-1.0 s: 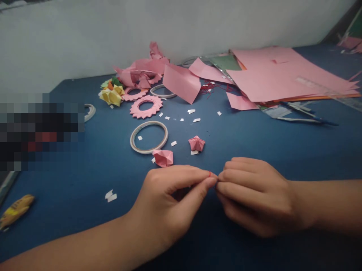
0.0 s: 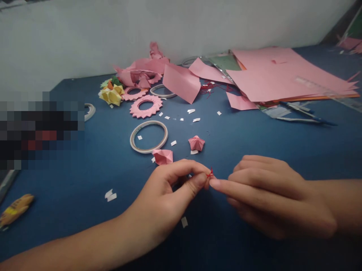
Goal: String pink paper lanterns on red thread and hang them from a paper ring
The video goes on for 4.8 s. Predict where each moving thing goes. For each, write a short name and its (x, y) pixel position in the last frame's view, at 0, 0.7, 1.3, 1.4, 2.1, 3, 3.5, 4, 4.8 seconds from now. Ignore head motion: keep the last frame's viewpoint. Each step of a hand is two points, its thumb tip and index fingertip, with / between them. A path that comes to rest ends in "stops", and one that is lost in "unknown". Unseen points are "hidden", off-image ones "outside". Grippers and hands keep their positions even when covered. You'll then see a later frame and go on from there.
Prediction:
red thread: (211, 175) (213, 185) (216, 193) (216, 195) (219, 202) (214, 183) (213, 180) (216, 186) (210, 177)
left hand: (210, 176)/(215, 188) (213, 187)/(216, 208) (214, 195)/(218, 219) (214, 197)/(217, 222) (213, 189)/(218, 213) (194, 175)/(206, 182) (186, 159)/(193, 168) (209, 189)/(210, 179) (199, 184)/(210, 191)
right hand: (233, 195)/(213, 187) (219, 190)/(214, 193) (219, 194)/(217, 203) (220, 198)/(218, 204) (224, 205)/(229, 214) (223, 187)/(218, 195) (222, 187)/(222, 196) (219, 186)/(213, 190) (220, 180)/(209, 181)

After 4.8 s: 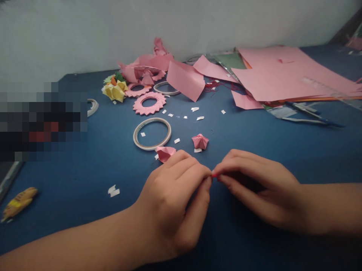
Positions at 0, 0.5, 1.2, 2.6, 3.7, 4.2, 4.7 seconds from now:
left hand: (204, 182)/(214, 189) (205, 182)/(216, 191) (212, 182)/(221, 192) (203, 176)/(208, 184) (206, 179)/(219, 186) (204, 176)/(214, 184) (213, 176)/(215, 191)
right hand: (225, 178)/(214, 179) (221, 183)/(223, 183) (226, 185)/(224, 183) (218, 178)/(220, 181) (215, 179)/(222, 187) (220, 176)/(219, 184) (224, 177)/(210, 174)

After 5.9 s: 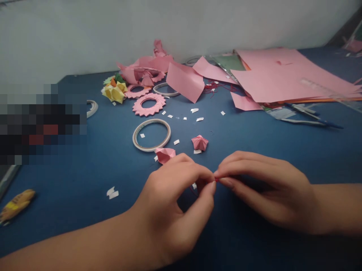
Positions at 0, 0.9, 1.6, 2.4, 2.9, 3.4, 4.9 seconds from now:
red thread: (216, 178) (217, 181) (217, 181) (219, 184) (218, 186) (217, 186) (214, 170)
left hand: (207, 182)/(216, 191) (210, 181)/(216, 188) (215, 178)/(215, 193) (210, 173)/(209, 190) (209, 172)/(208, 189) (208, 171)/(206, 185) (213, 178)/(221, 196)
right hand: (226, 181)/(216, 180) (224, 179)/(218, 181) (225, 181)/(219, 184) (228, 186)/(222, 189) (228, 189)/(221, 194) (228, 191)/(222, 197) (221, 170)/(217, 175)

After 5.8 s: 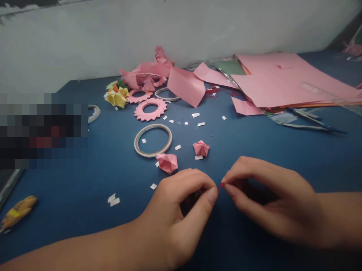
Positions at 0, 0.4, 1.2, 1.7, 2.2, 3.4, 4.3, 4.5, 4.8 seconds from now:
red thread: (222, 185) (222, 193) (226, 205) (220, 188) (220, 185) (221, 186) (224, 188) stops
left hand: (214, 189)/(221, 206) (222, 192)/(226, 216) (220, 194)/(223, 219) (207, 183)/(216, 201) (196, 174)/(206, 193) (213, 186)/(217, 190) (211, 185)/(219, 190) (209, 184)/(214, 187) (206, 182)/(211, 186)
right hand: (229, 186)/(226, 190) (230, 188)/(218, 193) (231, 210)/(235, 222) (232, 191)/(222, 198) (233, 188)/(225, 196) (228, 188)/(227, 190) (229, 191)/(231, 195) (229, 192)/(230, 196) (231, 193)/(232, 198)

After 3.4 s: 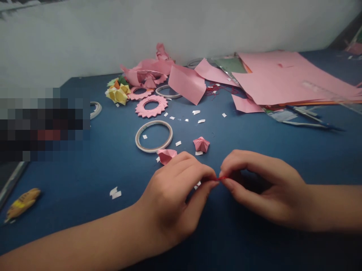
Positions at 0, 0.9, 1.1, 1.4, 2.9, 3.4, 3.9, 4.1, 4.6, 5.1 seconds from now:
left hand: (211, 179)/(216, 182) (210, 177)/(218, 182) (208, 177)/(213, 180) (205, 175)/(210, 178) (213, 182)/(219, 189) (211, 182)/(219, 189) (213, 183)/(219, 190) (210, 179)/(216, 186) (213, 183)/(219, 189) (211, 181)/(220, 190)
right hand: (226, 181)/(225, 183) (228, 184)/(229, 187) (227, 184)/(228, 188) (229, 186)/(230, 190) (230, 181)/(227, 186) (225, 188)/(222, 183) (226, 183)/(218, 183) stops

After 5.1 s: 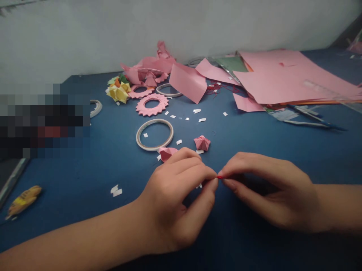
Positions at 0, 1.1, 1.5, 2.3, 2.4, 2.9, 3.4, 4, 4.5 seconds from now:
red thread: (219, 177) (222, 183) (222, 186) (222, 182) (222, 181) (221, 180) (221, 184) (219, 174) (216, 168)
left hand: (213, 179)/(222, 188) (208, 176)/(218, 185) (208, 176)/(216, 187) (206, 177)/(212, 189) (206, 176)/(212, 188) (206, 174)/(211, 183) (203, 174)/(209, 187) (201, 172)/(208, 180) (201, 175)/(212, 179)
right hand: (228, 181)/(221, 181) (234, 187)/(226, 190) (235, 189)/(226, 195) (236, 190)/(228, 187) (235, 190)/(223, 187) (229, 183)/(224, 187) (231, 188)/(227, 193) (230, 179)/(227, 185) (223, 181)/(219, 174)

